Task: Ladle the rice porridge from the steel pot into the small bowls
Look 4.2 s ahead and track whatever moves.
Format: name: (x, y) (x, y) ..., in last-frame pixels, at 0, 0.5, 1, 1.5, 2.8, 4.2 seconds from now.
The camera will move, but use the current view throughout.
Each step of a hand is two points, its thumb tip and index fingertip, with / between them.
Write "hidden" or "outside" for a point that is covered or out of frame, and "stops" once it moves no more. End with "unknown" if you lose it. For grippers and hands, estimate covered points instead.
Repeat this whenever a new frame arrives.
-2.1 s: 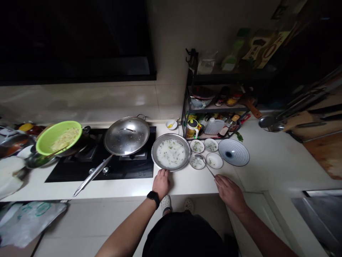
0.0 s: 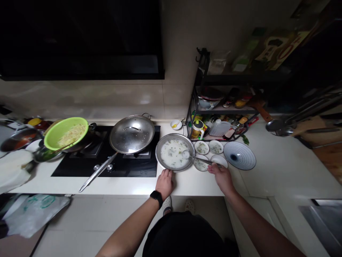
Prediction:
long-handled steel ladle: (199, 159) (203, 161) (216, 166) (234, 169) (190, 159) (212, 165)
right hand: (211, 161)/(210, 167) (217, 164)/(216, 170) (234, 171)/(231, 177) (245, 180)/(242, 181) (199, 158)/(197, 165) (229, 170)/(225, 175)

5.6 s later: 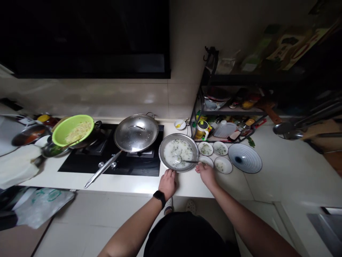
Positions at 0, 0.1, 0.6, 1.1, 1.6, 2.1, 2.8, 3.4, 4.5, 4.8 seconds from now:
long-handled steel ladle: (189, 161) (189, 161) (196, 161) (206, 164) (215, 168) (237, 173) (220, 164) (193, 154) (196, 157) (199, 159)
right hand: (198, 160)/(196, 167) (200, 160)/(197, 168) (209, 162)/(207, 169) (221, 167)/(218, 174) (234, 174)/(230, 179) (257, 182)/(252, 187) (232, 181)/(227, 177) (199, 158)/(197, 161) (210, 158)/(206, 166) (212, 161)/(209, 169)

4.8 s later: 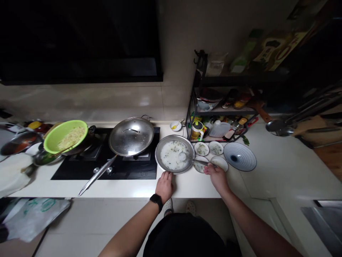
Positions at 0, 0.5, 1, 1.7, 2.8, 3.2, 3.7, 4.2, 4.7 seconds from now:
long-handled steel ladle: (194, 160) (201, 164) (211, 167) (211, 167) (191, 161) (193, 161) (201, 165) (208, 167) (221, 171)
right hand: (207, 162)/(205, 169) (215, 166)/(212, 173) (229, 172)/(225, 178) (221, 184)/(215, 179) (202, 162)/(200, 169) (207, 163)/(205, 169) (215, 167)/(213, 174) (226, 171)/(223, 178) (228, 182)/(224, 179)

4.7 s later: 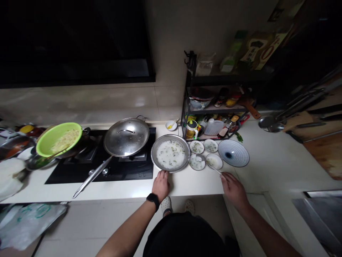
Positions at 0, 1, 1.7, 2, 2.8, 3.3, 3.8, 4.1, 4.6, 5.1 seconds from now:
long-handled steel ladle: (215, 168) hidden (183, 156) (185, 157) (206, 162) (226, 168) (230, 166) (229, 166) (225, 169) (221, 165)

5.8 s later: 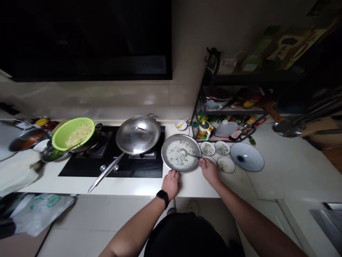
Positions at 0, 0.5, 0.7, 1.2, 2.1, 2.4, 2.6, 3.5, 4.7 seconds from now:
long-handled steel ladle: (192, 156) (193, 158) (196, 157) (205, 156) (245, 169) (245, 171) (241, 172) (254, 171) (183, 160)
left hand: (177, 183)/(180, 172) (177, 182)/(180, 173) (178, 181)/(181, 173) (189, 184)/(192, 172) (190, 183)/(192, 173) (191, 179)/(192, 174) (194, 178)/(196, 172) (254, 171)/(251, 172) (180, 156)/(179, 157)
right hand: (201, 159)/(199, 163) (205, 158)/(202, 165) (209, 158)/(205, 165) (220, 156)/(216, 163) (265, 179)/(259, 181) (259, 188)/(250, 185) (258, 190)/(248, 187) (259, 174)/(251, 171) (218, 193)/(213, 191)

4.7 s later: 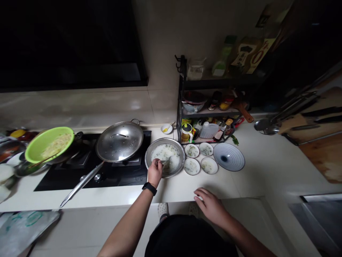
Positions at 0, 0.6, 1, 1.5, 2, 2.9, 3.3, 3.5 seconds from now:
long-handled steel ladle: (165, 164) (163, 161) (163, 161) (165, 159) (163, 159) (176, 162) (183, 166) (186, 168)
left hand: (161, 161)/(161, 162) (157, 158)/(157, 160) (157, 157)/(157, 159) (155, 157)/(155, 159) (153, 157)/(153, 159) (165, 159)/(164, 161) (178, 168)/(178, 167) (184, 177)/(187, 173)
right hand: (196, 196)/(192, 194) (202, 187)/(198, 178) (202, 190)/(197, 178) (196, 176)/(194, 171) (195, 176)/(194, 171) (199, 179)/(199, 172) (203, 185)/(201, 176) (205, 189)/(202, 179)

